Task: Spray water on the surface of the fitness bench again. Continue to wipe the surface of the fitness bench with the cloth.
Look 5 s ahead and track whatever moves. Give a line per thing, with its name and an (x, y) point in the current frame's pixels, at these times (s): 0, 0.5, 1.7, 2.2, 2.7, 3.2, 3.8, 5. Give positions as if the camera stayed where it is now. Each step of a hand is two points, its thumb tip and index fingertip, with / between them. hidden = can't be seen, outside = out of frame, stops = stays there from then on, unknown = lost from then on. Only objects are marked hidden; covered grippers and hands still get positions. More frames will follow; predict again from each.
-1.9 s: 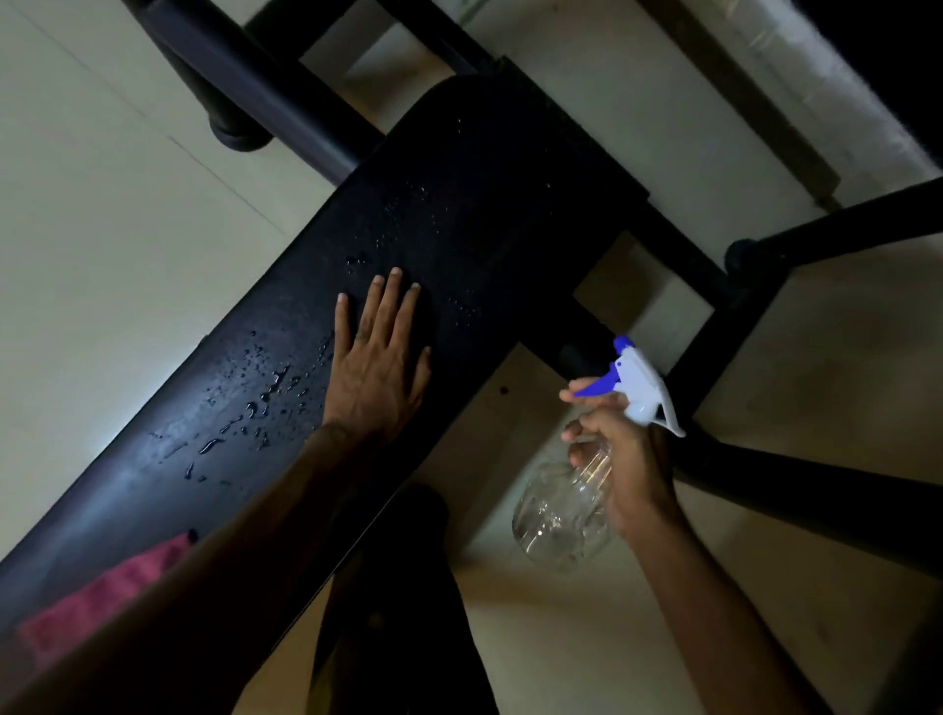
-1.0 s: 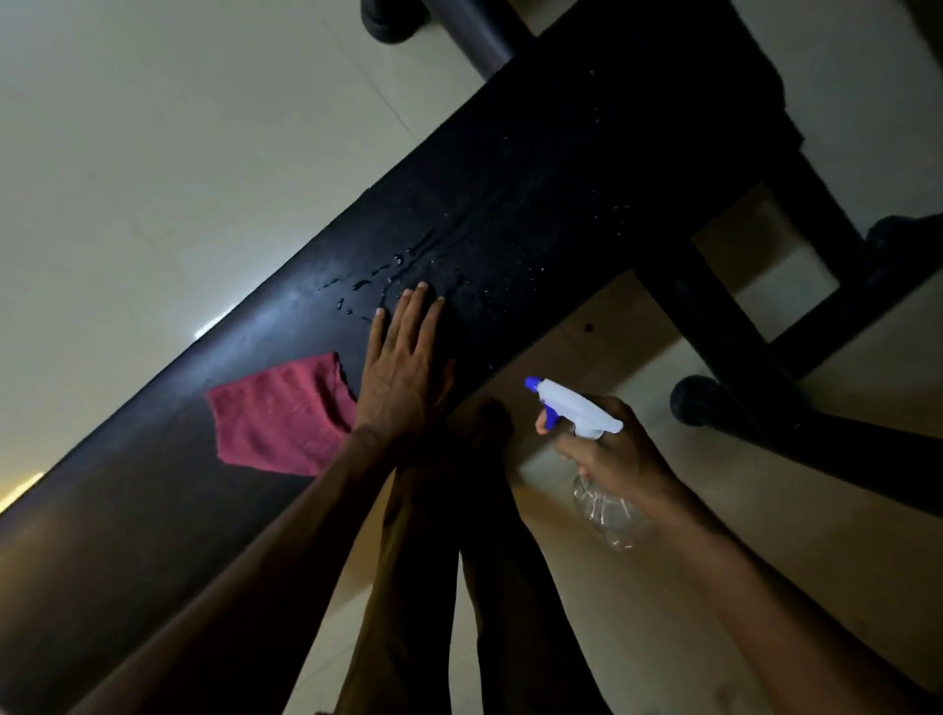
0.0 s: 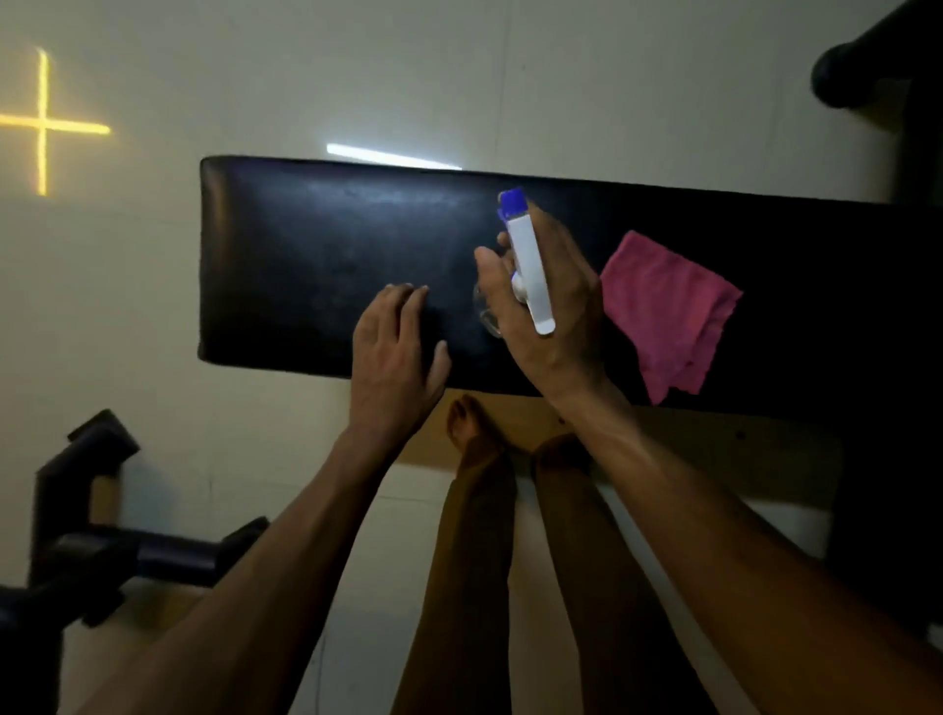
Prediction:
clear spray bottle with white and blue trigger: (519, 292) (534, 289) (445, 309) stops
pink cloth: (667, 313) (667, 313) (813, 302) (841, 319) (911, 256) (776, 232) (826, 242) outside
left hand: (439, 345)/(415, 292) (423, 367)/(390, 319) (703, 296)/(694, 246) (697, 296)/(692, 246) (696, 296)/(691, 247) (696, 297)/(686, 252) (697, 288)/(694, 244) (878, 293)/(880, 246)
right hand: (488, 247)/(509, 224) (478, 303)/(546, 208) (749, 332)/(780, 269) (789, 339)/(806, 291) (882, 233)/(919, 208) (742, 216)/(760, 176) (798, 251)/(818, 198) outside

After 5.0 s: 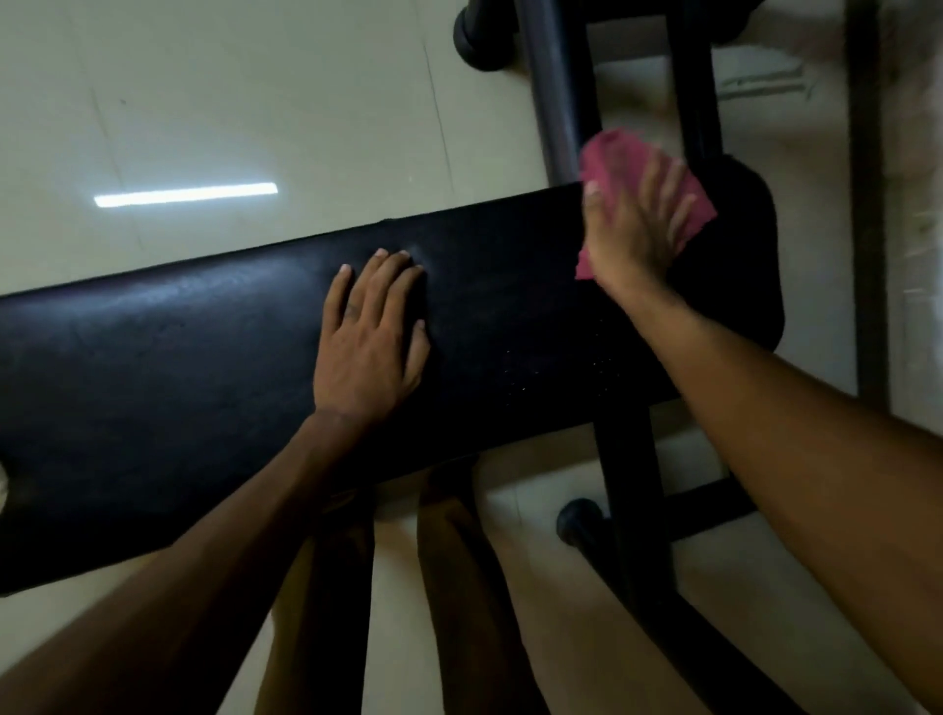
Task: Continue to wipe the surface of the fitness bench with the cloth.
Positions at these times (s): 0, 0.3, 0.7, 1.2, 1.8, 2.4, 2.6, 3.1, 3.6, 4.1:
pink cloth: (641, 199) (678, 198) (752, 233) (721, 339) (644, 373) (714, 309) (689, 315) (527, 374) (453, 397) (466, 318)
left hand: (420, 320)/(408, 265) (437, 316)/(426, 260) (514, 300)/(503, 244) (510, 301)/(505, 243) (513, 301)/(509, 242) (515, 302)/(509, 245) (516, 302)/(510, 247) (363, 377)/(343, 314) (336, 396)/(321, 331) (314, 402)/(315, 337)
right hand: (594, 185)/(626, 150) (640, 181)/(662, 157) (750, 224)/(790, 217) (687, 340)/(719, 314) (596, 390)/(625, 343) (672, 320)/(704, 267) (639, 327)/(670, 294) (474, 398)/(504, 346) (411, 441)/(419, 374) (431, 356)/(433, 297)

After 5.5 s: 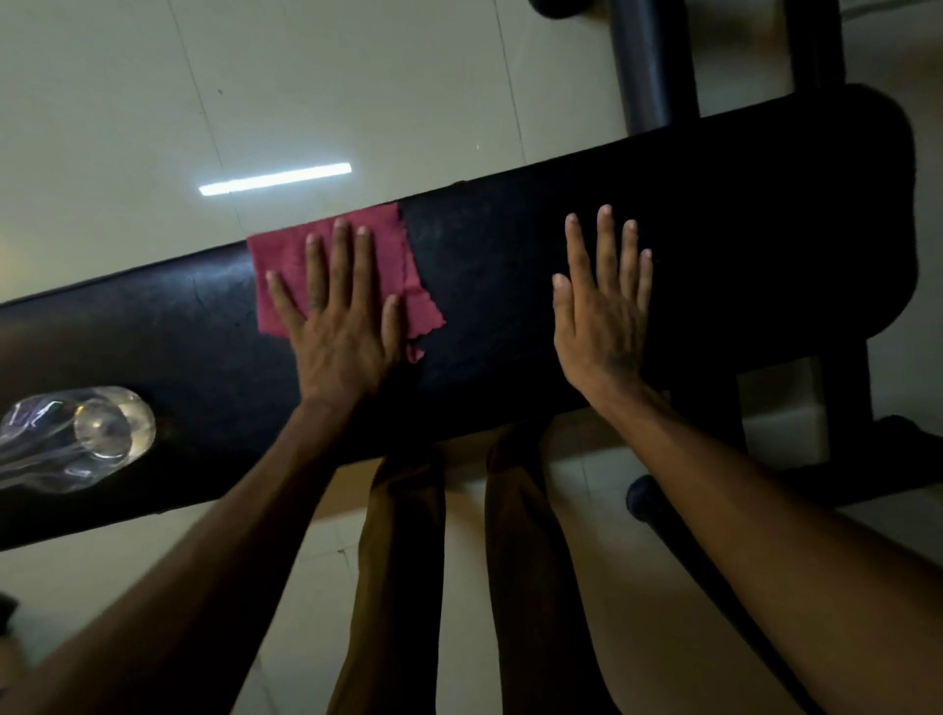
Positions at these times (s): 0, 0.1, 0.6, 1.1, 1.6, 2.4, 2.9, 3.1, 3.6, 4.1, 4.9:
pink cloth: (339, 277) (338, 322) (358, 296) (324, 369) (289, 396) (204, 365) (287, 383) (289, 362) (284, 366) (260, 351) (241, 393)
left hand: (393, 294)/(353, 236) (394, 339)/(353, 285) (412, 314)/(386, 258) (384, 368)/(352, 315) (347, 404)/(310, 353) (245, 346)/(193, 307) (333, 386)/(312, 330) (341, 357)/(308, 306) (338, 395)/(320, 338) (117, 519)/(89, 484) (105, 480)/(71, 455)
right hand: (562, 273)/(581, 220) (564, 274)/(583, 221) (562, 275)/(582, 220) (472, 337)/(472, 278) (470, 337)/(472, 278) (461, 333)/(472, 273) (460, 333)/(470, 272) (458, 334)/(468, 271) (398, 354)/(392, 285) (236, 411)/(209, 338) (226, 445)/(207, 382)

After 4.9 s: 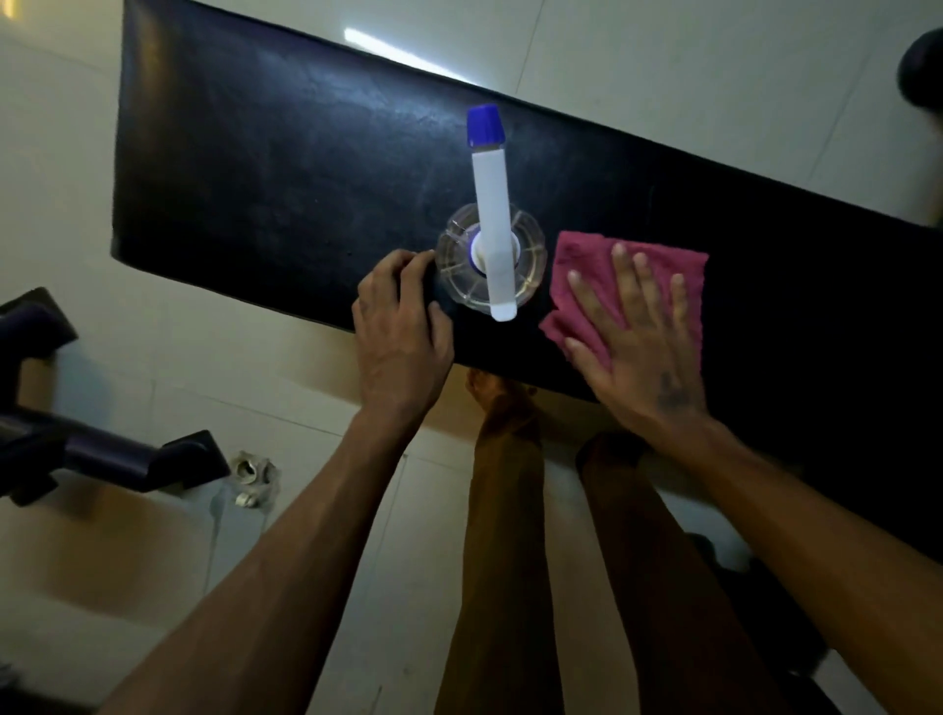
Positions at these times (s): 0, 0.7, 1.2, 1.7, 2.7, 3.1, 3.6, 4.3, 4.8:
clear spray bottle with white and blue trigger: (491, 254) (491, 254) (491, 254) (489, 254) (489, 246) (491, 244) (494, 245) (509, 251) (512, 384)
pink cloth: (626, 302) (620, 321) (643, 293) (656, 291) (663, 301) (668, 300) (669, 287) (649, 291) (721, 298)
left hand: (435, 305)/(421, 263) (431, 312)/(416, 251) (497, 303)/(440, 225) (508, 277)/(472, 230) (511, 273)/(472, 229) (511, 269)/(475, 220) (517, 268)/(477, 216) (524, 270)/(531, 206) (545, 387)/(557, 352)
right hand: (571, 339)/(586, 271) (643, 305)/(679, 232) (712, 255)/(702, 228) (661, 332)/(686, 315) (729, 330)/(748, 334) (673, 318)/(705, 301) (581, 319)/(587, 299) (666, 320)/(686, 272) (696, 325)/(685, 280)

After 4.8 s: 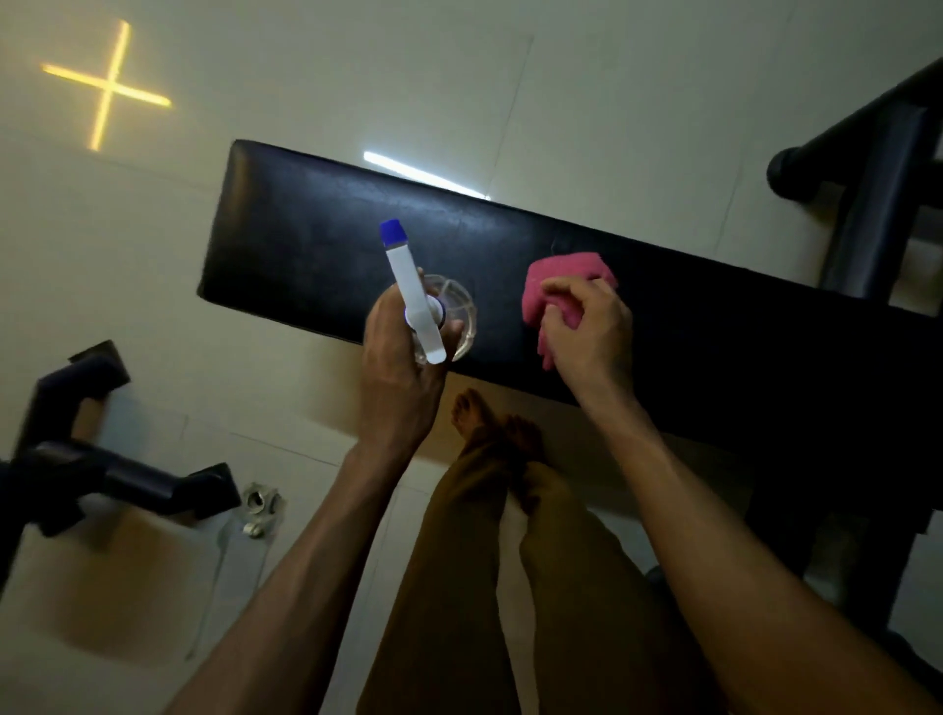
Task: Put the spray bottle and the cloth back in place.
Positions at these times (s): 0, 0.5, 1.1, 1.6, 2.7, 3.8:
clear spray bottle with white and blue trigger: (430, 313) (1, 689) outside outside outside outside
pink cloth: (564, 292) (226, 398) outside outside outside outside
left hand: (454, 325)/(446, 290) (96, 649)/outside outside outside outside outside
right hand: (553, 307)/(545, 283) (279, 430)/(205, 378) outside outside outside outside

